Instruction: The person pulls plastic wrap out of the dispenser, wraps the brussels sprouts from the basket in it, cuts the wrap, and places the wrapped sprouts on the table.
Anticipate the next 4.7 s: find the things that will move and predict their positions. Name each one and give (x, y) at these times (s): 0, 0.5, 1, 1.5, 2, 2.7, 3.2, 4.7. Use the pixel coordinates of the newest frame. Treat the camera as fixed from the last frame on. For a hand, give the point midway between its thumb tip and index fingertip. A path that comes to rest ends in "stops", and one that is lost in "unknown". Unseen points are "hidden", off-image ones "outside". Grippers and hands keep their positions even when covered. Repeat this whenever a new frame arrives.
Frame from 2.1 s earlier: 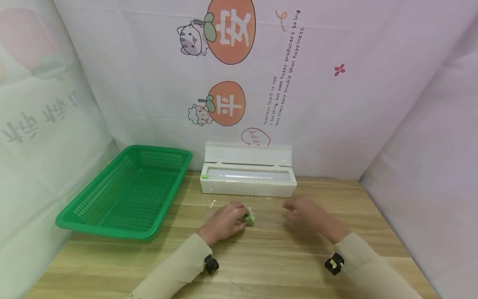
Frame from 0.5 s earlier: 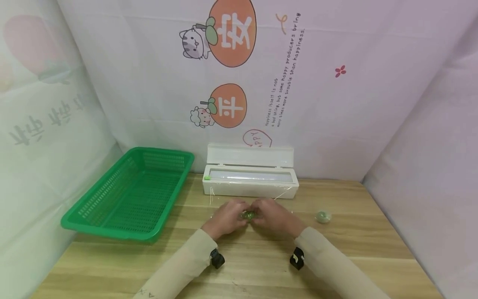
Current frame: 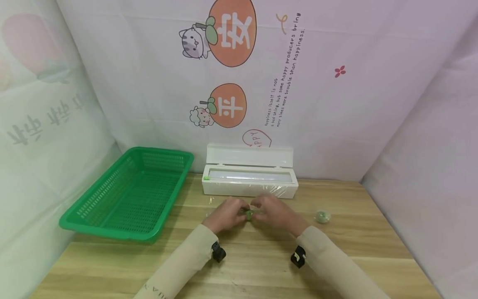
green brussels sprout: (249, 215) (248, 212) (248, 210) (249, 208) (249, 206) stops
clear plastic wrap sheet: (249, 206) (248, 204) (250, 203) (250, 201) (250, 200) (249, 199) (250, 199) (230, 201)
left hand: (254, 215) (254, 212) (253, 211) (253, 210) (254, 207) (255, 204) (254, 204) (215, 176)
right hand: (256, 213) (254, 215) (254, 213) (256, 209) (255, 209) (254, 205) (253, 205) (238, 187)

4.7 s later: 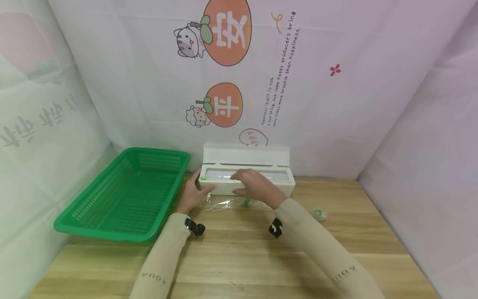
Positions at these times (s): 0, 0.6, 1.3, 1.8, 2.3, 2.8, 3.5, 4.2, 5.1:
small green slide cutter: (203, 177) (203, 177) (202, 179) (203, 179) (203, 178) (205, 178) (224, 179) (288, 180) (291, 181)
right hand: (236, 187) (212, 177) (207, 178) (209, 180) (213, 181) (211, 179) (229, 179) (290, 182) (297, 181)

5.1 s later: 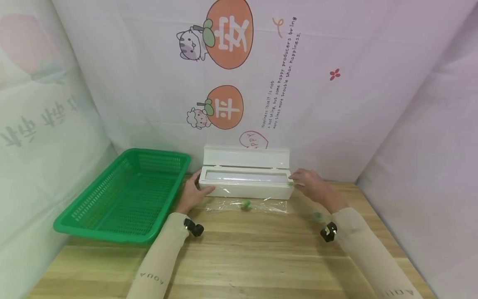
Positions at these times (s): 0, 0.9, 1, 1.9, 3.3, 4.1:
left hand: (213, 178) (213, 178) (213, 178) (223, 179) (250, 208) (255, 211)
right hand: (296, 184) (255, 207) (253, 207) (251, 206) (251, 208) (257, 211)

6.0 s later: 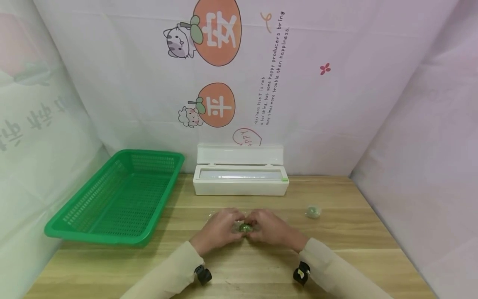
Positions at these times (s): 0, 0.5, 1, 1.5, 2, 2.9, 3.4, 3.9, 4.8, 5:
green brussels sprout: (245, 228) (244, 226) (246, 221) (245, 218) (245, 215) (243, 209) (243, 206) (243, 210) (234, 209) (232, 208)
clear plastic wrap sheet: (244, 226) (244, 224) (244, 221) (245, 218) (245, 215) (244, 209) stops
left hand: (250, 229) (249, 228) (249, 220) (250, 221) (249, 216) (247, 212) (248, 208) (249, 211) (241, 211) (238, 210)
right hand: (250, 231) (250, 224) (250, 225) (251, 219) (250, 219) (249, 210) (249, 209) (250, 212) (267, 197) (273, 197)

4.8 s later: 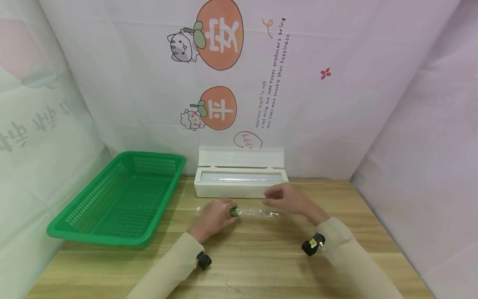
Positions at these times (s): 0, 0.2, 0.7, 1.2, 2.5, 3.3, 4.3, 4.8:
green brussels sprout: (235, 212) (233, 211) (227, 208) (227, 206) (238, 193) (235, 197) (243, 202) (257, 198)
clear plastic wrap sheet: (245, 213) (245, 211) (245, 207) (246, 205) (240, 196) (238, 198) (242, 203) (239, 200)
left hand: (241, 214) (239, 212) (234, 210) (234, 208) (244, 194) (244, 199) (248, 204) (224, 196)
right hand: (268, 200) (273, 200) (275, 204) (276, 203) (247, 209) (249, 206) (248, 202) (263, 198)

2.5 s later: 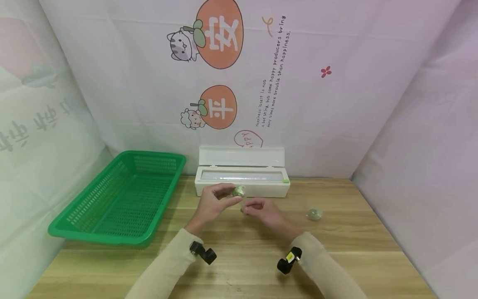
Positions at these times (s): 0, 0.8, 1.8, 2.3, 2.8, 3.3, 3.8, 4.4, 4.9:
green brussels sprout: (239, 192) (236, 196) (244, 201) (258, 197) (261, 199) (260, 199) (253, 196) (265, 189) (254, 197)
left hand: (244, 193) (244, 197) (248, 203) (224, 195) (226, 202) (225, 201) (238, 201) (233, 191) (254, 198)
right hand: (248, 208) (250, 205) (248, 200) (263, 197) (267, 199) (267, 197) (260, 194) (272, 189) (262, 195)

